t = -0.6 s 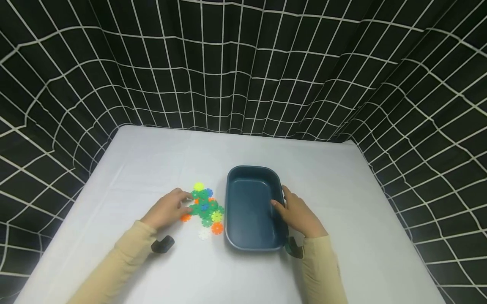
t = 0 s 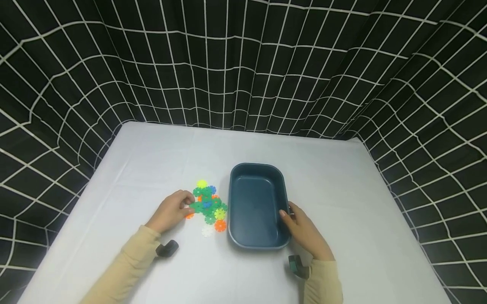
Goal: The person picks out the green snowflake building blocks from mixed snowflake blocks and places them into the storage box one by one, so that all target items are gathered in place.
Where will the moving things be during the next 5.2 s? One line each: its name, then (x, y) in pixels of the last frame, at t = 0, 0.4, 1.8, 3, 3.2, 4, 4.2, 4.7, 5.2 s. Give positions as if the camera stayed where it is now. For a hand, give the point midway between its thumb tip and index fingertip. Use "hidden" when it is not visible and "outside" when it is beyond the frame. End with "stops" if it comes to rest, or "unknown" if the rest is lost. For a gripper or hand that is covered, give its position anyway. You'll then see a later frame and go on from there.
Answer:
green snowflake block: (196, 207) (196, 207) (235, 202) (239, 236) stops
green snowflake block: hidden hidden hidden (190, 206) (190, 206) (190, 206) (190, 206) (191, 206) (206, 198)
left hand: (199, 208) (199, 208) (240, 201) (245, 231) (254, 216) (199, 204) (197, 206) (197, 206) (210, 197)
right hand: (288, 206) (287, 211) (284, 217) stops

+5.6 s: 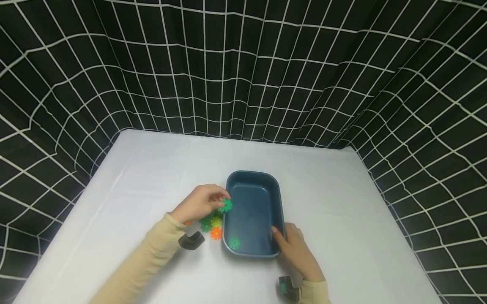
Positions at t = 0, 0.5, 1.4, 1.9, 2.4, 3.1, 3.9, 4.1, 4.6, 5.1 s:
green snowflake block: (226, 205) (236, 219) (235, 233) stops
green snowflake block: (194, 199) (194, 199) (194, 199) (194, 199) (194, 199) (194, 199) (195, 198) (204, 193) (238, 201) (236, 219)
left hand: (230, 203) (243, 217) (240, 231) (239, 230) (231, 194) (199, 200) (200, 197) (209, 192) (244, 199) (242, 216)

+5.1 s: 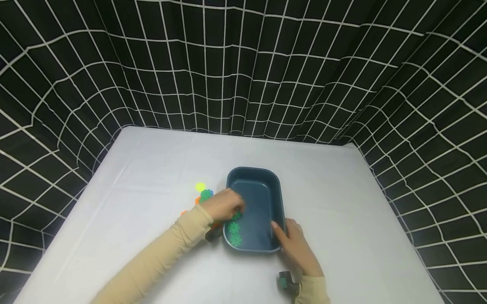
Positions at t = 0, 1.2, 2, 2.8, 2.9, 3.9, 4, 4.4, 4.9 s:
green snowflake block: (204, 196) (204, 196) (205, 194) (228, 184) (236, 188) (236, 207) stops
left hand: (242, 213) (212, 189) (212, 196) (234, 181) (242, 185) (244, 204) (244, 205) (245, 205) (240, 184)

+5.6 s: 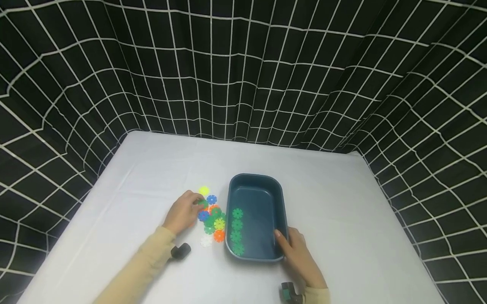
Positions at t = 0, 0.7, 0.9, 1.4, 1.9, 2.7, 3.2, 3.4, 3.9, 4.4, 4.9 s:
green snowflake block: (202, 204) (204, 196) (214, 188) (242, 191) (241, 202) stops
green snowflake block: (216, 213) (216, 213) (216, 213) (216, 213) (216, 213) (216, 213) (216, 213) (216, 213) (217, 211) (218, 196) (238, 181)
left hand: (208, 205) (211, 198) (220, 188) (248, 191) (248, 200) (249, 198) (222, 191) (225, 208) (224, 213) (226, 194) (245, 181)

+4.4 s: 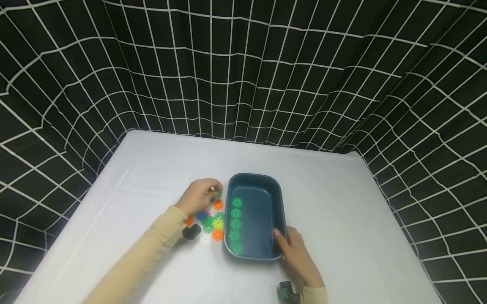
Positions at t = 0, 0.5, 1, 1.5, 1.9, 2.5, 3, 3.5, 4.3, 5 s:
green snowflake block: (218, 195) (237, 180) (244, 187) (246, 224) (246, 238) (248, 248) stops
green snowflake block: (208, 221) (208, 221) (208, 221) (208, 221) (208, 221) (208, 221) (208, 221) (208, 221) (209, 220) (243, 197)
left hand: (225, 194) (244, 181) (250, 188) (253, 224) (252, 235) (254, 246) (259, 228) (215, 215) (212, 218) (247, 195)

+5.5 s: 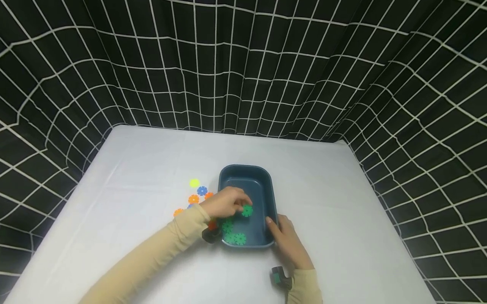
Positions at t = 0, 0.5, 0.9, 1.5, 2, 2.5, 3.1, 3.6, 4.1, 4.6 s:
green snowflake block: (247, 210) (241, 224) stops
green snowflake block: hidden hidden hidden hidden hidden hidden (205, 215) (204, 213) (199, 210) (222, 184)
left hand: (252, 208) (247, 221) (246, 221) (241, 234) (245, 240) (246, 232) (209, 217) (211, 216) (205, 211) (228, 183)

